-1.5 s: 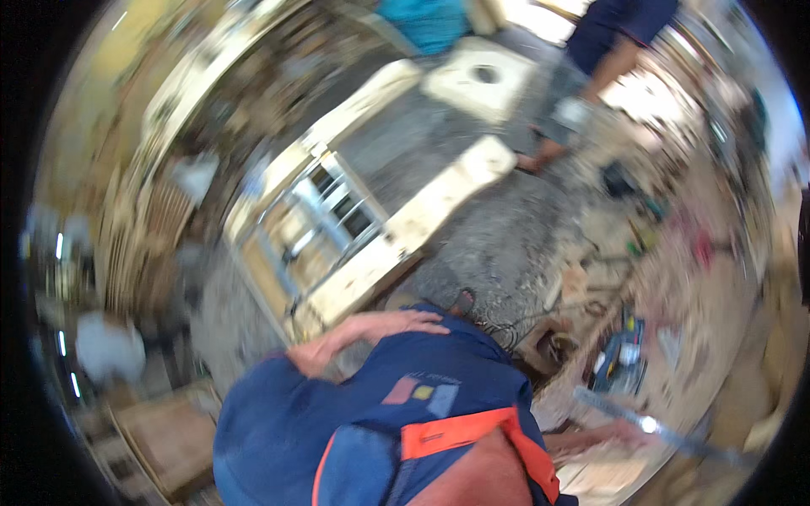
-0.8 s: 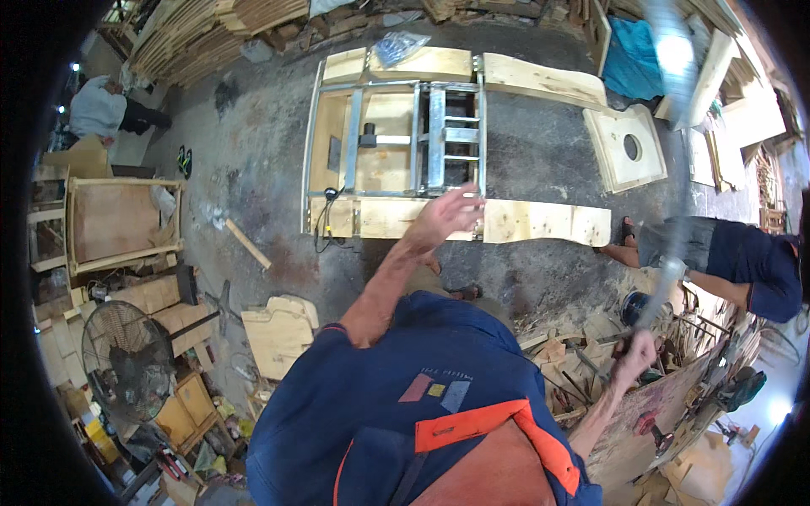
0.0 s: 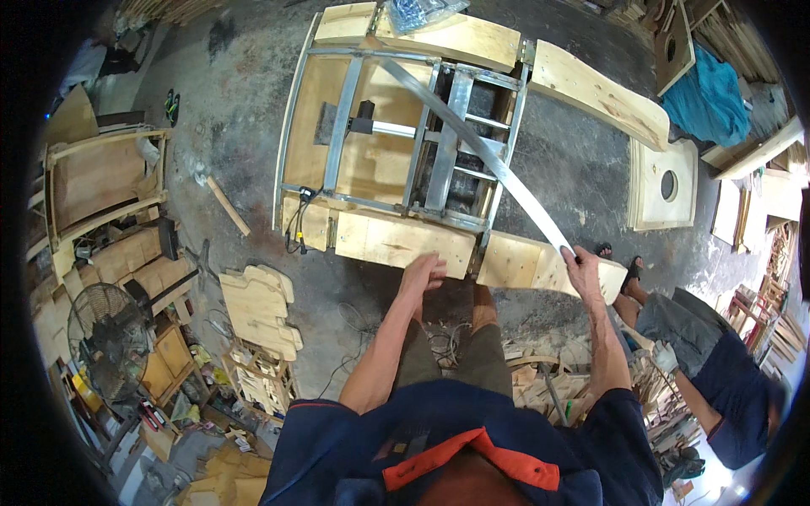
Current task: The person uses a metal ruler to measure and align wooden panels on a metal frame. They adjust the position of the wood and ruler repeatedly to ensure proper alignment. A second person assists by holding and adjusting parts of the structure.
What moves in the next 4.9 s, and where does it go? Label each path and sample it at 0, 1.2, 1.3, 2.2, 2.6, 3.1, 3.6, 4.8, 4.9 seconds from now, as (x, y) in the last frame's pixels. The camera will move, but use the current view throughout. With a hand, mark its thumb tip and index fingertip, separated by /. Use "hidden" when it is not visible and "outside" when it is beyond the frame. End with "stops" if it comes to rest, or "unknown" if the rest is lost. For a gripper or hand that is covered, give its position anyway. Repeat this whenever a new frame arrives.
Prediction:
long metal ruler: (496, 164) (458, 117) (462, 138) (448, 105) (443, 95) (443, 86) (450, 82) stops
left hand: (435, 255)/(438, 254) (358, 103)/(342, 98) (356, 102)/(340, 98) (348, 101)/(347, 115) stops
right hand: (564, 249)/(571, 259) (510, 213)/(519, 226) (507, 206)/(517, 219) (505, 138)/(520, 148) (492, 108)/(507, 117) (498, 100)/(513, 107) (496, 96)/(510, 104) (497, 83)/(514, 90) (494, 84)/(510, 92)

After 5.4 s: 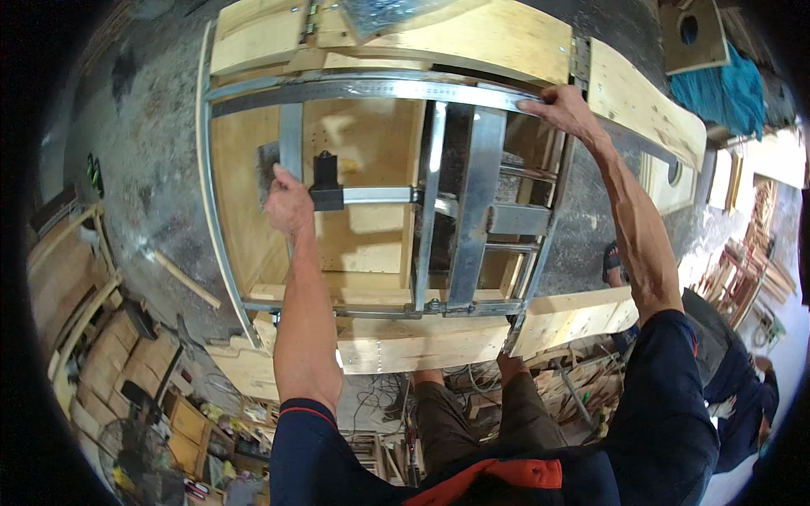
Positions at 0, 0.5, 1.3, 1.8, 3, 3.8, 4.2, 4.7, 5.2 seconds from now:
long metal ruler: (456, 92) (457, 93) (458, 91) (459, 90) (461, 80) (497, 100) (444, 257) (430, 283) (430, 284)
left hand: (280, 165)/(287, 182) (280, 162)/(283, 178) (282, 162)/(285, 178) (283, 161)/(285, 177) (283, 157)/(285, 171) (451, 391)/(426, 395) (449, 385)/(426, 391) stops
right hand: (521, 108)/(545, 114) (519, 109)/(543, 111) (520, 107)/(544, 107) (520, 107)/(545, 110) (524, 102)/(547, 101) (540, 129)/(555, 133) (537, 294)/(549, 298) (489, 302)/(510, 296) (478, 300)/(506, 296)

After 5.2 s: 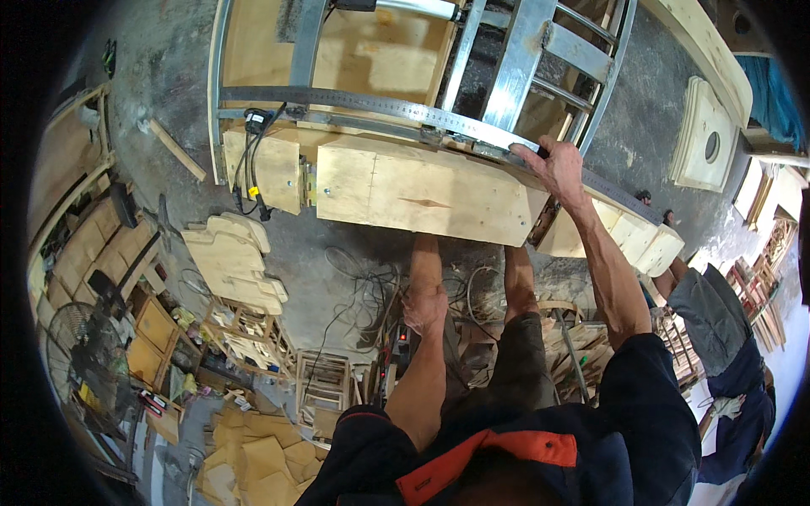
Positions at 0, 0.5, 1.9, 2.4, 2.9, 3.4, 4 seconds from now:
long metal ruler: (456, 123) (456, 124) (459, 121) (464, 131) (464, 132) (457, 130) (475, 136)
left hand: (441, 289)/(413, 292) (442, 288)/(411, 291) (461, 279)/(425, 274) (459, 277)/(426, 281) (460, 276)/(428, 285) (459, 283)/(432, 288) (455, 277)/(422, 286)
right hand: (514, 150)/(547, 160) (512, 151)/(538, 154) (515, 150)/(540, 155) (509, 151)/(537, 158) (512, 151)/(535, 156) (505, 151)/(529, 156) (503, 153)/(526, 156)

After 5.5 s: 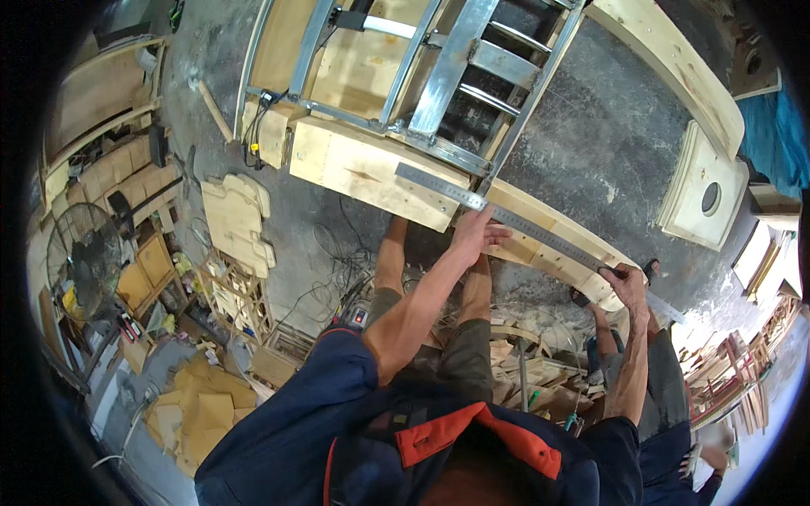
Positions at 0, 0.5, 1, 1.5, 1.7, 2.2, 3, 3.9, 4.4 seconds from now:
long metal ruler: (542, 235) (543, 202) (541, 183) (548, 181) (552, 182) (545, 179) (551, 182) (546, 181) (544, 178)
left hand: (488, 200)/(497, 209) (489, 156)/(495, 173) (479, 189)/(483, 199) (405, 283)/(378, 264) (402, 277)/(378, 266) (375, 119)/(369, 115) (384, 104)/(373, 103) stops
right hand: (602, 270)/(612, 277) (589, 244)/(598, 254) (592, 223)/(604, 232) (589, 210)/(602, 219) (593, 214)/(608, 224) (594, 213)/(609, 224) (587, 207)/(601, 218) (583, 205)/(596, 216) (579, 206)/(592, 217)

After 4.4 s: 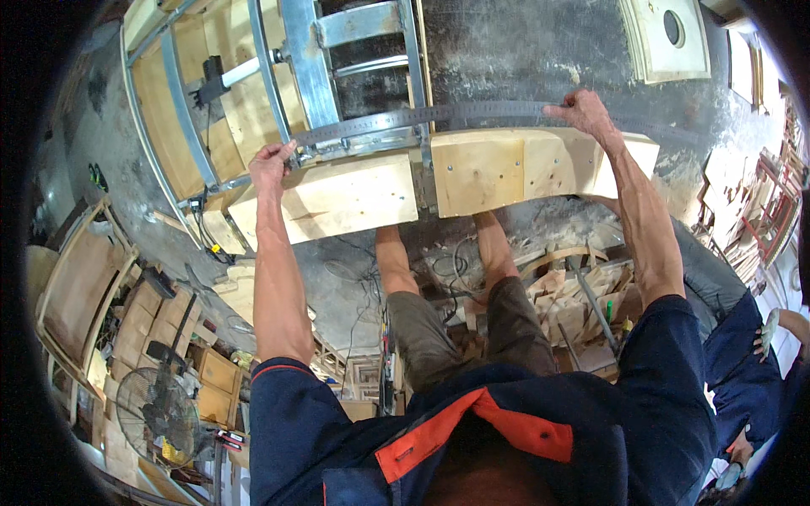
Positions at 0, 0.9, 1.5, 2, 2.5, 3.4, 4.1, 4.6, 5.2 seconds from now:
long metal ruler: (494, 109) outside outside outside outside outside outside outside (584, 141)
left hand: (293, 142)/(286, 146) outside outside outside/(269, 2) outside/(267, 3) outside outside outside/(257, 1) (339, 223)/(327, 224)
right hand: (548, 115)/(570, 118) outside/(601, 6) outside outside outside outside outside outside/(614, 22) (562, 231)/(558, 228)

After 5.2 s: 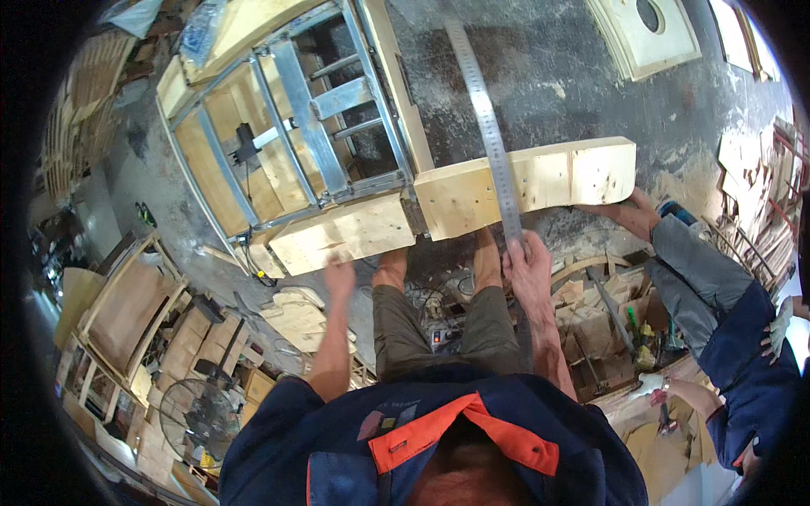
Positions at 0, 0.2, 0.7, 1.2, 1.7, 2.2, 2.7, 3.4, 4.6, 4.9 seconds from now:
long metal ruler: (499, 164) (497, 161) (483, 184) (468, 176) (465, 164) (539, 170) (514, 259) (472, 27) stops
left hand: (350, 256)/(341, 257) (395, 306)/(368, 305) (379, 308)/(367, 304) (365, 366)/(363, 362) (365, 363)/(366, 359) (372, 346)/(376, 342) (379, 338)/(382, 332) (364, 330)/(367, 325) (378, 329)/(357, 307) (385, 310)/(362, 313)
right hand: (512, 241)/(511, 239) (508, 216)/(509, 192) (488, 211)/(489, 188) (475, 191)/(473, 168) (475, 182)/(480, 156) (563, 215)/(578, 196) (578, 313)/(587, 302) (440, 277)/(436, 241) (451, 327)/(482, 306) (449, 312)/(489, 296)

